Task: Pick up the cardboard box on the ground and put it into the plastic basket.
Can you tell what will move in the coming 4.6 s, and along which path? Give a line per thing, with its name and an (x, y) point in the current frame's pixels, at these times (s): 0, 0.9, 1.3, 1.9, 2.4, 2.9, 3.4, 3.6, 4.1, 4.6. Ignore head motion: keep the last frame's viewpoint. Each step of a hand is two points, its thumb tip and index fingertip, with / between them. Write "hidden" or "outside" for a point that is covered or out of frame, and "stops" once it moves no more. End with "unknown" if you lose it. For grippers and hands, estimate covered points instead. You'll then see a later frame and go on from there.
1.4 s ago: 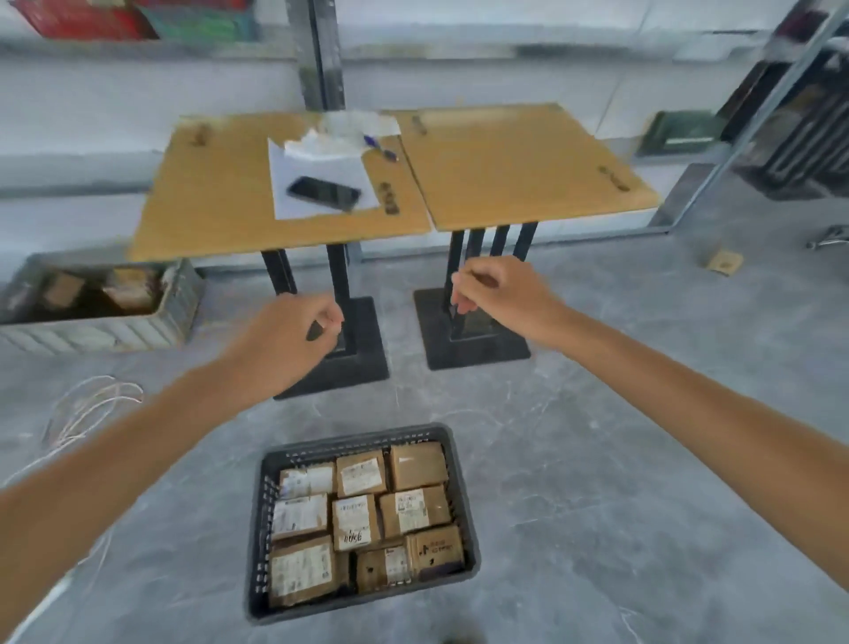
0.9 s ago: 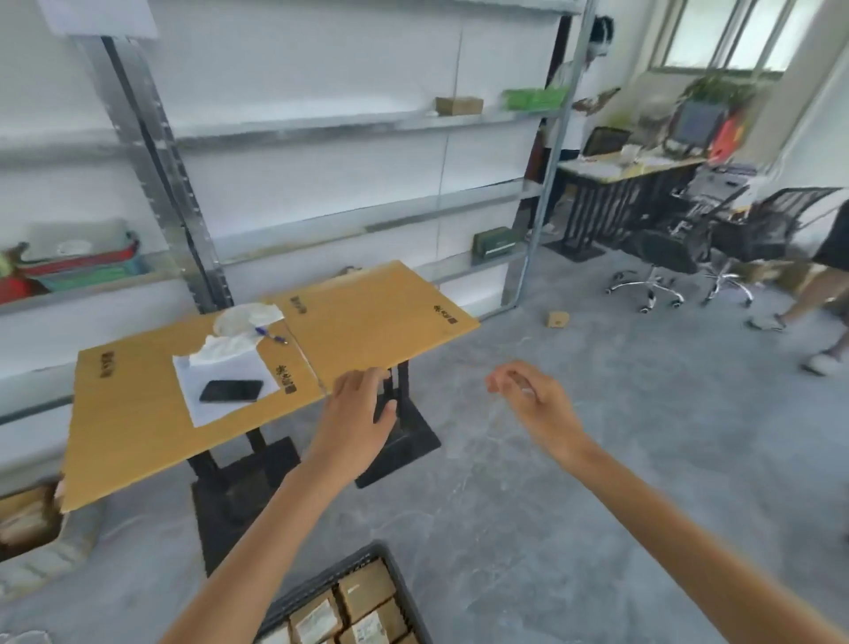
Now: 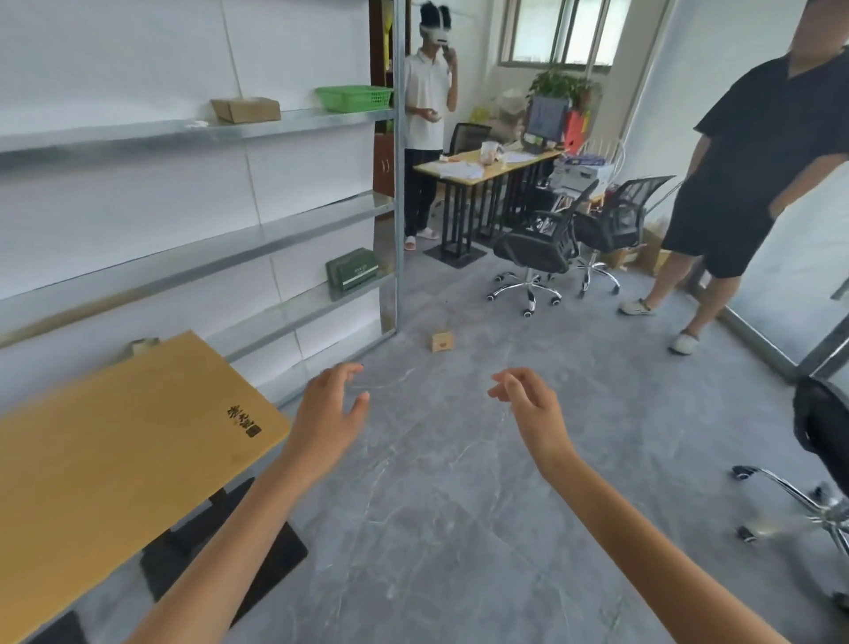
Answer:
small cardboard box with a white label and black handwriting: (442, 341) (442, 341) (442, 341) (442, 341) (442, 340) (448, 299) (463, 180) (463, 162) (442, 162) (409, 210)
left hand: (367, 392)/(364, 367) (424, 256)/(424, 255) (416, 244)/(418, 244) (411, 280)/(410, 283) (437, 330)/(434, 332) (437, 283)/(438, 284) (454, 170)/(448, 173) (453, 149)/(450, 149) (451, 157)/(435, 147) (405, 191)/(396, 194)
right hand: (505, 380)/(492, 384) (475, 252)/(467, 254) (472, 243)/(466, 244) (461, 289)/(458, 290) (448, 326)/(454, 329) (459, 284)/(461, 291) (473, 167)/(474, 168) (475, 151)/(479, 152) (454, 158)/(457, 165) (430, 201)/(430, 204)

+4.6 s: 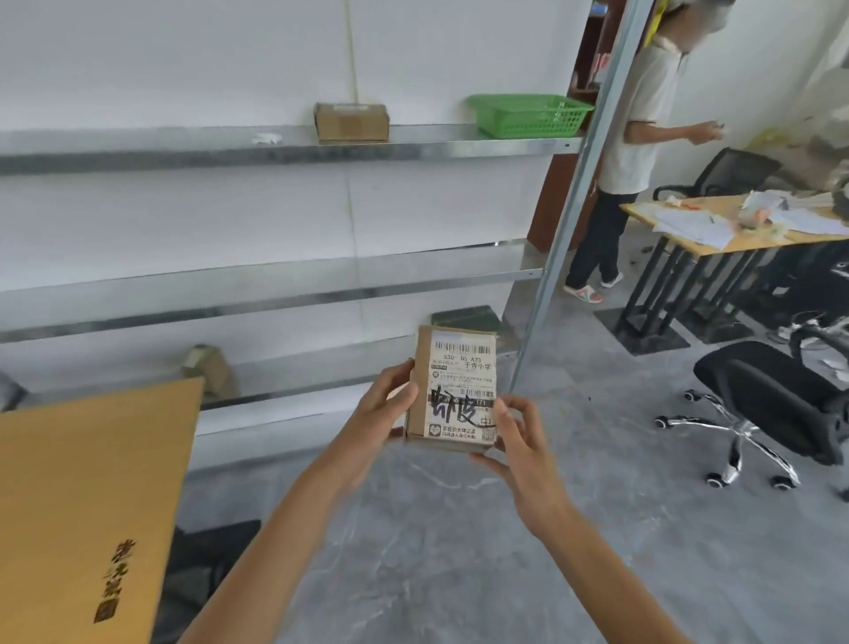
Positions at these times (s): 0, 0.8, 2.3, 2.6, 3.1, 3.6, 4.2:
small cardboard box with a white label and black handwriting: (454, 386) outside hidden hidden hidden outside outside
left hand: (422, 382)/(423, 361) outside unknown
right hand: (491, 404)/(489, 406) outside unknown

